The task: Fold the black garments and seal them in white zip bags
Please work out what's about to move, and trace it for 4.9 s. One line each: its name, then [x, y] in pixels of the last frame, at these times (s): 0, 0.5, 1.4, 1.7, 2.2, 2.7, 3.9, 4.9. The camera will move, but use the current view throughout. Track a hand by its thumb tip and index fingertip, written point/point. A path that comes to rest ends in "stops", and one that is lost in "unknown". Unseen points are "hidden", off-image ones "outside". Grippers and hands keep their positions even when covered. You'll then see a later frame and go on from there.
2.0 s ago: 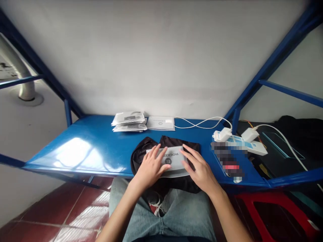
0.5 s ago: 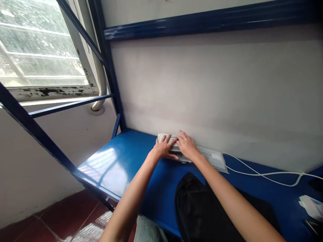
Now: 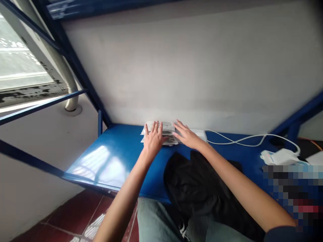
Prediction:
black garment: [204, 188] [215, 181] [212, 181] [217, 188] [210, 187] [214, 181] [214, 182] [231, 196]
left hand: [171, 139]/[166, 127] [205, 179]/[202, 164] unknown
right hand: [174, 136]/[174, 126] [229, 171]/[230, 157] [240, 164]/[236, 162] [256, 187]/[241, 176] [276, 222]/[260, 210] [257, 188]/[255, 183] [183, 196]/[175, 187] [257, 225]/[245, 222]

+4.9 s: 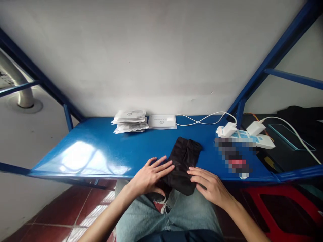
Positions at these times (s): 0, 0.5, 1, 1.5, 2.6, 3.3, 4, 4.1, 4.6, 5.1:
black garment: [183, 165] [183, 169] [183, 174] [182, 155] [183, 140] [195, 165] [185, 168] [184, 169] [185, 164] [179, 166]
white zip bag with logo: [163, 122] [163, 122] [163, 122] [163, 122] [163, 122] [159, 143] [160, 159] [158, 159] [163, 159] [161, 161]
left hand: [164, 190]/[172, 166] [166, 178]/[178, 173] [170, 178]/[175, 175] [170, 155]/[166, 146] [168, 158]/[168, 148] [166, 151]/[167, 150] [169, 161]/[171, 164] [168, 161]/[169, 163] [177, 166]/[177, 169] [175, 165]/[176, 170]
right hand: [198, 181]/[189, 181] [204, 182]/[189, 180] [198, 178]/[189, 177] [191, 153]/[191, 142] [184, 139]/[187, 132] [196, 163]/[192, 158] [185, 162]/[176, 155] [185, 163]/[176, 156] [180, 154]/[179, 148] [168, 154]/[166, 153]

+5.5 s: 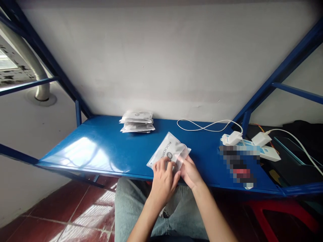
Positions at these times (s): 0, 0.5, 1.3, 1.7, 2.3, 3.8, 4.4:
white zip bag with logo: [169, 156] [174, 157] stops
left hand: [178, 172]/[174, 165] [173, 180]/[177, 168] [167, 180]/[171, 179] [158, 159]/[166, 152] [174, 156]/[174, 146] [175, 155]/[171, 145] [175, 155]/[171, 146]
right hand: [176, 154]/[175, 147] [180, 152]/[180, 148] [191, 172]/[185, 171] [182, 159]/[180, 148] [177, 155]/[175, 146] stops

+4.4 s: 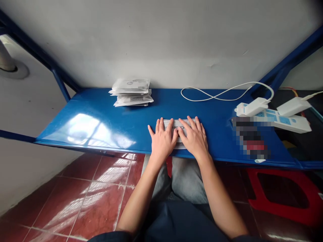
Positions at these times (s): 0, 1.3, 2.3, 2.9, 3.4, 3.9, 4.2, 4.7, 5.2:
white zip bag with logo: [177, 133] [172, 100] stops
left hand: [176, 130]/[173, 120] [161, 127]/[165, 112] unknown
right hand: [180, 129]/[180, 120] [195, 128]/[196, 112] [192, 130]/[190, 122] [192, 131]/[190, 122] [192, 130]/[190, 122] [192, 131]/[190, 122] [192, 131]/[190, 122] [196, 138]/[208, 143] [186, 132]/[188, 115]

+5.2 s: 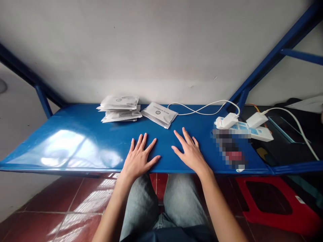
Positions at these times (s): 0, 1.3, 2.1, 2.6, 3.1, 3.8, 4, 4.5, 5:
black garment: hidden [167, 156] [181, 151] [172, 148] [170, 141] [170, 149] [185, 155] [186, 151] [187, 142]
white zip bag with logo: [159, 115] [166, 143] [169, 141] [171, 140] [172, 133] [168, 135] [168, 133] [168, 117] [165, 117]
left hand: [158, 156]/[156, 139] [166, 158]/[162, 140] [175, 156]/[177, 155] [155, 156]/[152, 150] [161, 143]/[162, 142] [158, 137]/[160, 127] [159, 132]/[160, 123] [164, 117]/[164, 111] [204, 161]/[200, 144]
right hand: [174, 145]/[174, 129] [180, 168]/[174, 148] [193, 153]/[189, 156] [198, 148]/[193, 146] [175, 152]/[169, 139] [180, 149]/[171, 145] [197, 161]/[186, 158] [203, 155]/[189, 147] [209, 143]/[204, 136]

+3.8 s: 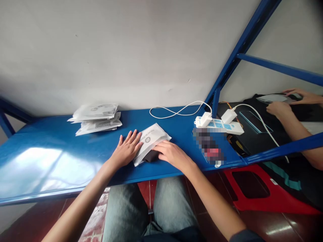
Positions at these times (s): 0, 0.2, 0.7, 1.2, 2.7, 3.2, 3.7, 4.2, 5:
black garment: [151, 155] [166, 159] [168, 152] [163, 148] [130, 153] [132, 154] [132, 169] [118, 174] [75, 184]
white zip bag with logo: [150, 141] [150, 138] [148, 122] [144, 122] stops
left hand: [139, 145]/[141, 134] [140, 139]/[141, 129] [143, 123]/[144, 117] [183, 163]/[179, 146] [109, 158]/[108, 149] [131, 158]/[130, 153] [128, 167]/[130, 161] [140, 141]/[144, 131] [141, 155]/[139, 143]
right hand: [161, 154]/[152, 151] [178, 164]/[167, 163] [184, 157]/[168, 151] [187, 145]/[183, 138] [157, 159]/[154, 146] [170, 154]/[168, 141] [181, 166]/[175, 158] [164, 134]/[160, 125] [156, 153]/[155, 139]

